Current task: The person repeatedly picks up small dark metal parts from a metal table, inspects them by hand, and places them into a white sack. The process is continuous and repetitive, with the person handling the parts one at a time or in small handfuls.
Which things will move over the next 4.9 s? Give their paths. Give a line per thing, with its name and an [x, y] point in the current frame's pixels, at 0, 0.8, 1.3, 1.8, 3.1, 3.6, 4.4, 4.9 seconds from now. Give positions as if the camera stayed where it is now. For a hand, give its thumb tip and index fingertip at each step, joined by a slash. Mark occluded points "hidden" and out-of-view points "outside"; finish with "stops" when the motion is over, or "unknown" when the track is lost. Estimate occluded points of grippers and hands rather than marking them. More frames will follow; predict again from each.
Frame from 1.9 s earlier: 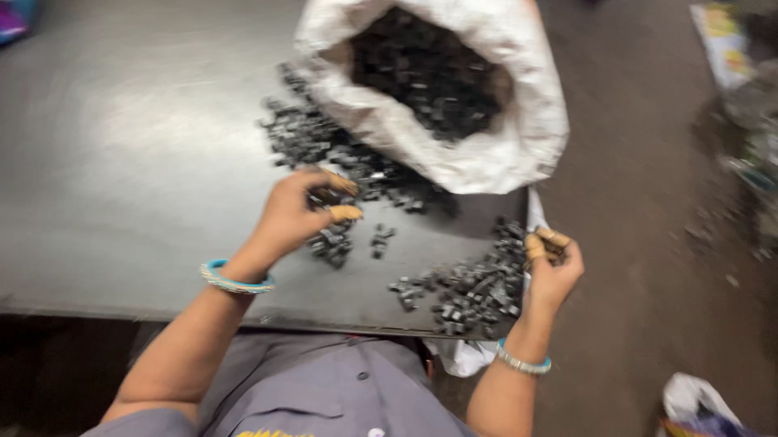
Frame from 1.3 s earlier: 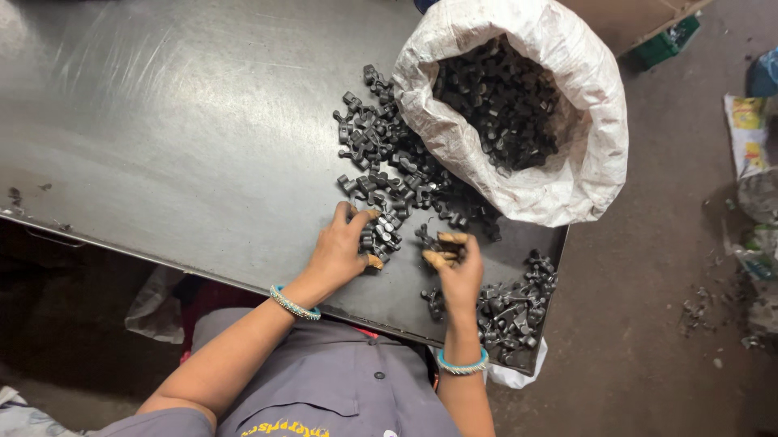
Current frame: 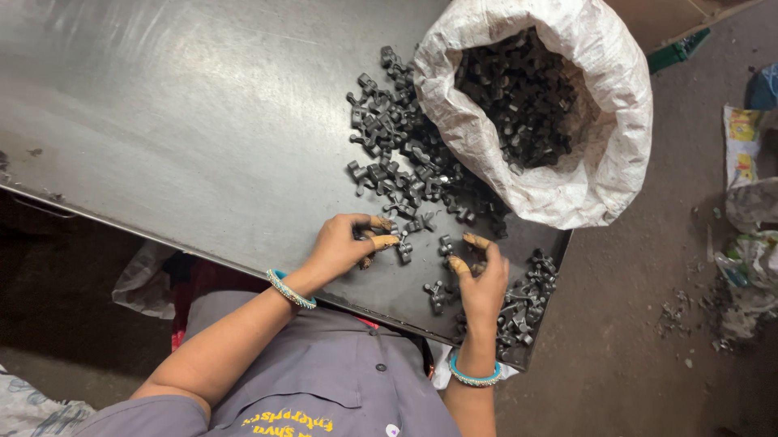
handful of dark metal parts: [371, 235] [390, 251] [393, 256] [373, 253] [353, 228] [381, 250] [354, 227] [365, 238]
small dark metal part: hidden hidden hidden hidden [425, 232] [425, 261] [429, 257] [449, 256]
left hand: [392, 242]/[388, 231] [413, 252]/[408, 239] [390, 227]/[411, 245] [387, 237]/[395, 235] [346, 199]/[363, 210] [379, 220]/[401, 232] [344, 194]/[378, 205] [358, 208]/[387, 217]
right hand: [451, 260]/[470, 241] [473, 263]/[476, 245] [428, 239]/[432, 227] [440, 241]/[454, 232] [413, 241]/[435, 226] [436, 267]/[442, 248] [426, 270]/[449, 245] [462, 260]/[467, 242]

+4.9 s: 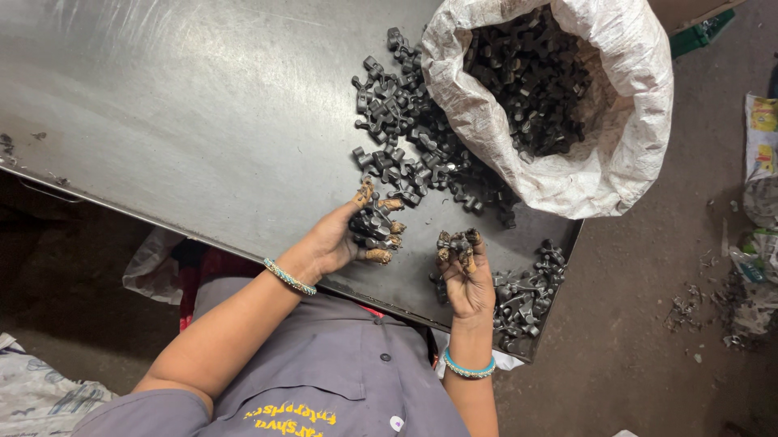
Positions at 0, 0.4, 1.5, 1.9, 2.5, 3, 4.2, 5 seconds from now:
handful of dark metal parts: [371, 226] [399, 228] hidden hidden hidden hidden hidden hidden
handful of dark metal parts: hidden hidden hidden hidden [391, 217] [396, 207] [382, 242] [394, 252]
left hand: [364, 196]/[394, 205] [397, 193]/[425, 208] [370, 157]/[393, 69] [351, 177]/[375, 104] [384, 242]/[377, 176] [392, 225]/[389, 165] [388, 211]/[400, 227] [400, 226]/[412, 238]
right hand: [469, 249]/[474, 231] [475, 255]/[477, 244] [643, 289]/[658, 298] [513, 250]/[529, 241] [455, 255]/[478, 241] [471, 270]/[480, 249] [469, 235]/[490, 227] [451, 254]/[470, 247]

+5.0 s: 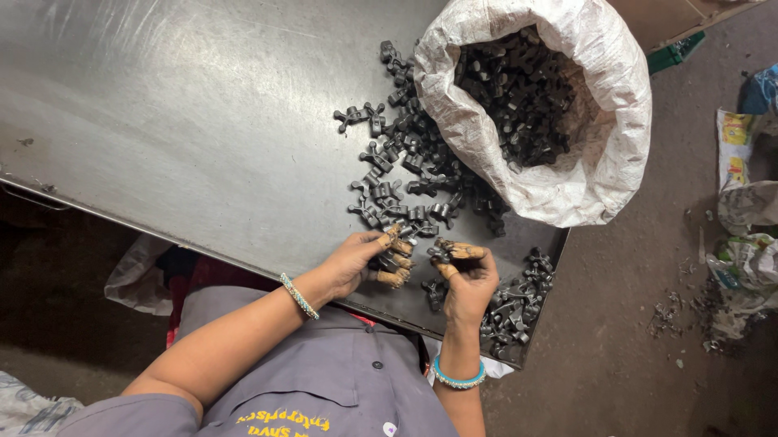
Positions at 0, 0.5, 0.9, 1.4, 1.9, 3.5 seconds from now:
handful of dark metal parts: [384, 260] [358, 245] [358, 252] [370, 257] [350, 249] hidden
left hand: [390, 234]/[402, 245] [370, 223]/[383, 225] [374, 253]/[383, 236] [383, 231]/[396, 239] [362, 218]/[377, 226] [514, 177]/[518, 142]
right hand: [440, 262]/[459, 255] [424, 252]/[436, 238] [421, 257]/[441, 245] [427, 260]/[431, 248] [428, 223]/[441, 208] [465, 231]/[474, 214]

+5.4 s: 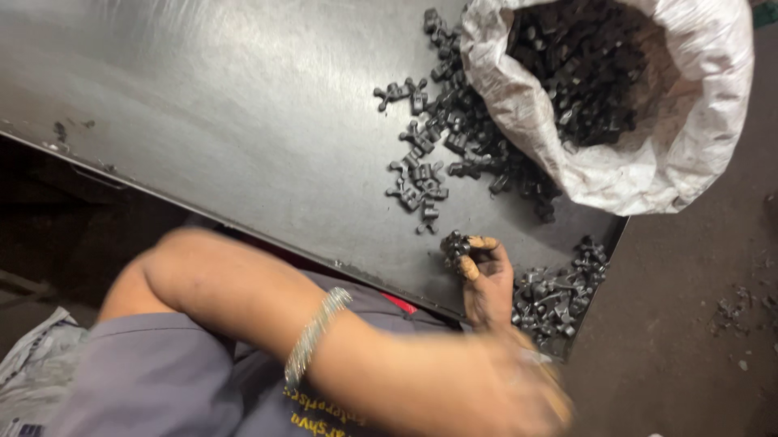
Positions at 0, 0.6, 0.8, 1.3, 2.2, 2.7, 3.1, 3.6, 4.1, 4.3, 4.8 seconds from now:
small dark metal part: hidden hidden [436, 211] [467, 236] [479, 243] [706, 262] hidden hidden hidden hidden hidden
small dark metal part: hidden hidden hidden hidden hidden hidden [419, 213] [432, 216] [474, 240] [469, 242] [552, 248]
right hand: [461, 258]/[476, 242] [431, 219]/[451, 194] [426, 220]/[439, 200] [480, 243]/[486, 224] [501, 237]/[494, 235] [729, 268]/[731, 276] [588, 240]/[595, 234] [450, 230]/[462, 217] [480, 254]/[489, 240] [475, 255]/[486, 240] [544, 259]/[565, 260]

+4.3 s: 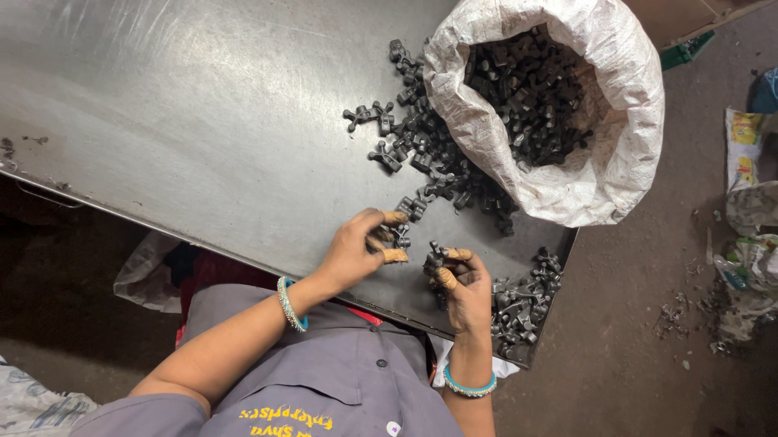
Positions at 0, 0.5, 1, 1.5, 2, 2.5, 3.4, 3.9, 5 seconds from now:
small dark metal part: [435, 257] [511, 260] hidden hidden hidden hidden hidden hidden hidden
handful of dark metal parts: hidden hidden hidden [386, 217] [397, 224] [377, 231] [360, 238] [378, 253] [379, 255]
left hand: [404, 255]/[403, 216] [405, 234]/[404, 202] [395, 228]/[390, 199] [380, 227]/[386, 205] [386, 230]/[398, 212] [393, 229]/[397, 218] [364, 203]/[380, 212] [387, 224]/[400, 231] [388, 227]/[401, 232]
right hand: [441, 270]/[451, 255] [504, 271]/[524, 271] [619, 284]/[639, 286] [405, 224]/[423, 197] [448, 258]/[470, 246] [454, 259]/[456, 241] [437, 246]/[452, 226] [449, 261]/[456, 242] [455, 256]/[458, 236]

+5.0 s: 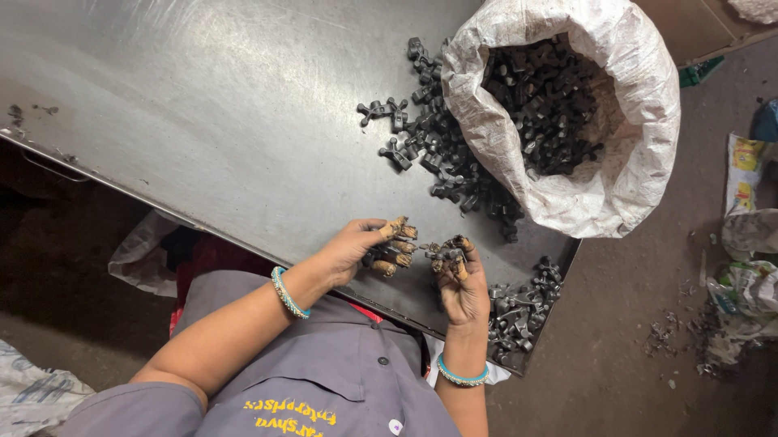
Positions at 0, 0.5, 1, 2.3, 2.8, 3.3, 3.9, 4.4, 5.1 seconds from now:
handful of dark metal parts: [383, 252] [370, 213] [324, 98] [380, 176] [354, 217] [365, 219] [390, 277] [362, 246] [401, 260]
small dark metal part: [447, 255] [469, 271] [630, 281] hidden hidden hidden hidden hidden hidden
left hand: [394, 226]/[407, 231] [393, 217]/[395, 199] [332, 104]/[341, 71] [380, 179]/[401, 160] [369, 229]/[362, 215] [394, 221]/[381, 228] [406, 253]/[414, 263] [378, 217]/[393, 235] [414, 232]/[420, 245]
right hand: [458, 259]/[462, 239] [474, 268]/[490, 259] [628, 277]/[651, 287] [428, 240]/[444, 214] [405, 251]/[416, 236] [422, 271]/[437, 261] [445, 274]/[448, 258] [428, 240]/[434, 218] [460, 260]/[465, 244]

